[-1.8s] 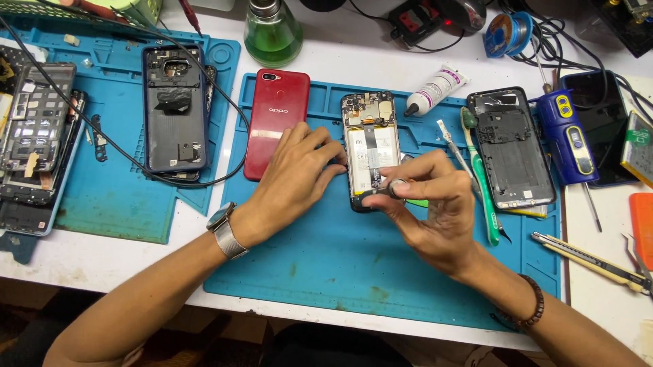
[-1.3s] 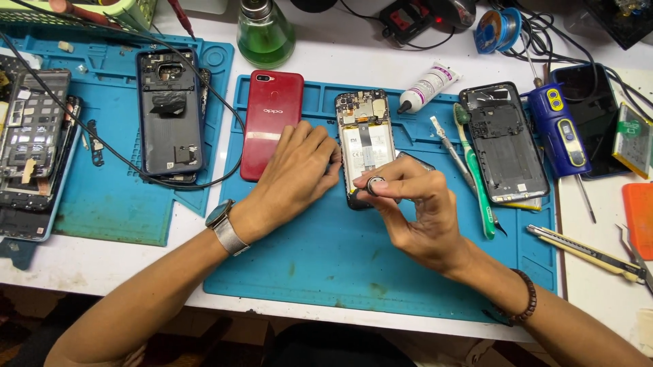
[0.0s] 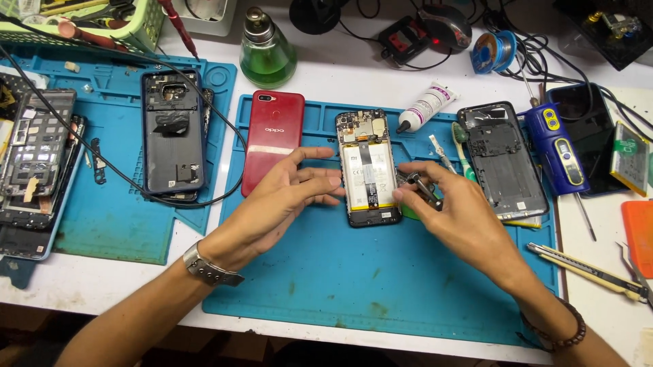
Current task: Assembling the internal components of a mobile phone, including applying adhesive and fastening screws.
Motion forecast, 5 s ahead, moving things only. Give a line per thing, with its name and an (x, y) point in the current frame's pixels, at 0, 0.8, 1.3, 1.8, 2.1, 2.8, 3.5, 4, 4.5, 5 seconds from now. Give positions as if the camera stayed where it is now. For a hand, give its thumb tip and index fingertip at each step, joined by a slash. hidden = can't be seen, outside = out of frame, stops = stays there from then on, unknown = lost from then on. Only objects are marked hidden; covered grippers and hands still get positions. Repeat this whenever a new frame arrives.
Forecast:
opened phone with exposed battery: (367, 168) (385, 219) (367, 236) (366, 237) (365, 238) (363, 239) (363, 235) stops
small precision screwdriver: (420, 190) (451, 177) (424, 190) (421, 191) (421, 192) (417, 198) (403, 212) (406, 205) (425, 196) (521, 142)
left hand: (336, 180)/(334, 152) (372, 234)/(382, 191) (363, 215)/(375, 187) (366, 214)/(376, 190) (364, 215)/(375, 189) (364, 214)/(376, 198) (360, 215)/(367, 206) (363, 219)/(368, 211) (361, 212)/(371, 189) (361, 212)/(370, 192)
right hand: (398, 193)/(398, 170) (413, 174)/(424, 187) (388, 192)/(386, 199) (386, 193)/(383, 200) (386, 195)/(382, 200) (384, 199)/(387, 208) (371, 218)/(383, 198) (368, 217)/(382, 205) (383, 204)/(384, 174) (478, 146)/(484, 114)

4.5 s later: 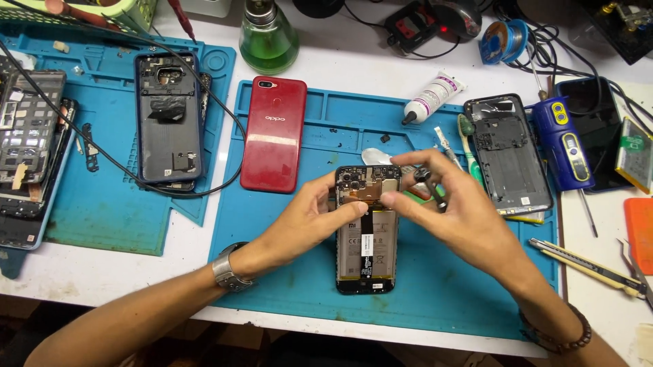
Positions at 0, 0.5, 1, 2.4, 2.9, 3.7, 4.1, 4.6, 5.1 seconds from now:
small precision screwdriver: (432, 190) (531, 136) (566, 125) (427, 196) (424, 197) (531, 144) (526, 145) (527, 128) (562, 138)
black plastic motherboard cover: (499, 129) (499, 129) (499, 129) (499, 129) (499, 129) (499, 129) (500, 131) (492, 112) (498, 95)
left hand: (366, 205)/(376, 181) (366, 206)/(375, 185) (369, 209)/(369, 186) (368, 202)/(384, 185) (373, 220)/(386, 183) (370, 219)/(380, 182) (369, 218)/(380, 185) (369, 218)/(383, 186) (364, 211)/(378, 192)
right hand: (388, 198)/(389, 167) (487, 140)/(495, 106) (533, 112)/(530, 96) (383, 206)/(377, 183) (388, 208)/(378, 165) (510, 162)/(502, 116) (502, 155)/(504, 128) (520, 139)/(514, 113) (515, 116)/(542, 85)

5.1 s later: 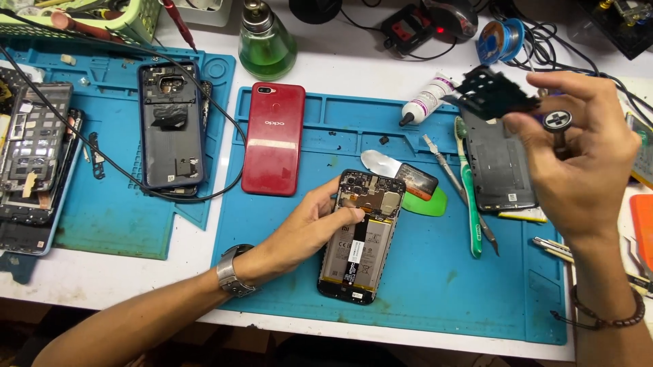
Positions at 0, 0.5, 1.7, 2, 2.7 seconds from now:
small precision screwdriver: (559, 136) (451, 181) (436, 188) stops
black plastic motherboard cover: (492, 94) (382, 192) (369, 191) (370, 191) (376, 200)
left hand: (361, 212)/(376, 193) (346, 212)/(374, 190) (352, 187)/(380, 176) (351, 186)/(384, 178) (355, 192)/(382, 192)
right hand: (511, 114)/(537, 82) (406, 198)/(405, 179) (394, 202)/(408, 177) (394, 199)/(412, 177) (396, 191)/(400, 205)

